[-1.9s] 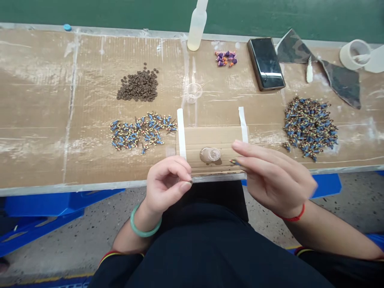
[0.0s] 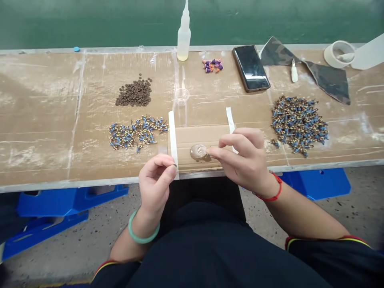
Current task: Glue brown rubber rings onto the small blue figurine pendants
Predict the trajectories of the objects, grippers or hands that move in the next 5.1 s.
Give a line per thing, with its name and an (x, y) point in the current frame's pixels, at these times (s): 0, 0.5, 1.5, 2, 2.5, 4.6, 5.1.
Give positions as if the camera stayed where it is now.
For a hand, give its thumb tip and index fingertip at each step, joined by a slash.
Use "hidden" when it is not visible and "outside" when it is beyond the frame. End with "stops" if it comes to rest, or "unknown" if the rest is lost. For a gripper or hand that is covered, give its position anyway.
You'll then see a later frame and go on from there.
small blue figurine pendant: (209, 153) (209, 151) (242, 198) (252, 210) (245, 218) (244, 223) (261, 232)
brown rubber ring: (175, 166) (174, 163) (227, 199) (230, 202) (233, 213) hidden hidden
left hand: (176, 166)/(174, 169) (175, 162)/(173, 166) (234, 204)/(222, 207) (237, 207)/(227, 207) (234, 222)/(242, 214) (244, 241)/(231, 207) (252, 239)/(255, 216)
right hand: (217, 148)/(210, 153) (219, 148)/(212, 154) (240, 195)/(232, 189) (246, 203)/(249, 202) (216, 215)/(227, 226) unknown

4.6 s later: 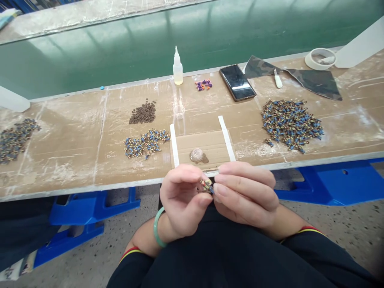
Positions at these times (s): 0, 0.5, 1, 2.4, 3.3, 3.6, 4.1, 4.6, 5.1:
small blue figurine pendant: (208, 186) (214, 187) (213, 189) (224, 171) (270, 141) (267, 141) stops
small blue figurine pendant: hidden hidden hidden hidden hidden (141, 156) (147, 157) (189, 173) (206, 175)
left hand: (212, 201)/(206, 183) (215, 198)/(216, 183) (218, 199)/(216, 184) (202, 169)/(204, 165) (147, 155)/(144, 153) (136, 158)/(136, 156) (146, 159)/(147, 162) (185, 173)/(181, 176) (207, 181)/(199, 180)

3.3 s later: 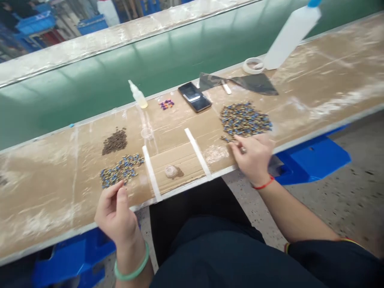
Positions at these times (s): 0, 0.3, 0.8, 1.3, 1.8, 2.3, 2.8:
small blue figurine pendant: hidden (120, 185) (129, 183) (160, 194) (174, 193) (167, 194) (171, 188)
left hand: (122, 185)/(120, 182) (114, 188)/(115, 186) (127, 186)/(129, 188) (151, 198)/(158, 197) (167, 202)/(173, 198) (165, 198)/(171, 202) (167, 191)/(172, 196)
right hand: (234, 142)/(233, 139) (230, 148)/(232, 145) (219, 150)/(221, 152) unknown

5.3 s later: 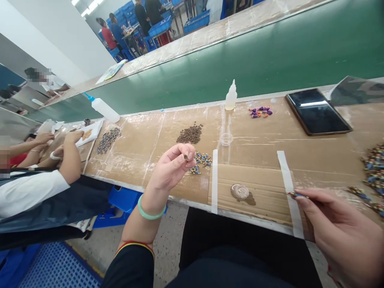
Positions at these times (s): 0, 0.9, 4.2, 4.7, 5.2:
small blue figurine pendant: (296, 195) (290, 222) hidden (273, 202) (272, 222)
brown rubber ring: (185, 157) hidden hidden hidden (241, 240)
left hand: (192, 152)/(181, 157) (305, 276)/(273, 256) (287, 275)/(285, 269) (289, 260)/(274, 255) (251, 253)/(227, 236)
right hand: (293, 197)/(292, 196) (278, 221)/(287, 226) unknown

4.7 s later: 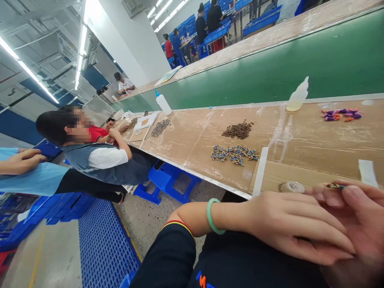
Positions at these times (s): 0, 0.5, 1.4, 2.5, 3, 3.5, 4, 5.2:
small blue figurine pendant: (337, 186) (333, 180) (345, 185) (315, 218) hidden hidden hidden (307, 193)
brown rubber ring: hidden (291, 199) (312, 215) (290, 214) (287, 208) (283, 194) hidden hidden
left hand: (348, 255)/(326, 250) (303, 200)/(273, 201) (315, 217)/(306, 217) (287, 209)/(284, 212) (297, 205)/(281, 212) (289, 193)/(277, 202) (293, 205)/(283, 203) (293, 209)/(283, 202)
right hand: (331, 182)/(330, 191) (344, 180)/(324, 179) (349, 186)/(337, 184) (300, 211)/(299, 224) (304, 206)/(297, 219) (292, 191)/(293, 204) (285, 192)/(293, 206) (282, 185)/(296, 198)

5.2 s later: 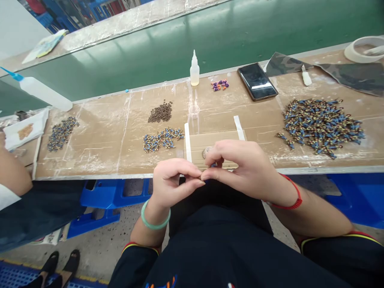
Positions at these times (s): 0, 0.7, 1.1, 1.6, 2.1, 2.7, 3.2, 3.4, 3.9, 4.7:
small blue figurine pendant: (214, 165) (210, 163) (206, 162) (204, 162) (209, 173) (221, 151) (213, 150) stops
brown rubber ring: hidden (182, 176) (181, 175) (184, 175) (196, 184) (192, 171) (186, 163) stops
left hand: (210, 184)/(203, 179) (183, 180)/(187, 182) (180, 179)/(187, 178) (184, 179)/(188, 179) (200, 192)/(201, 189) (197, 172)/(196, 174) (188, 163)/(190, 166) (186, 162)/(188, 166) (190, 164)/(185, 168) (187, 160)/(186, 168)
right hand: (197, 166)/(210, 171) (203, 161)/(215, 157) (202, 160)/(199, 152) (203, 166)/(206, 165) (203, 181)/(204, 179) (222, 153)/(217, 154) (216, 151)/(210, 151) stops

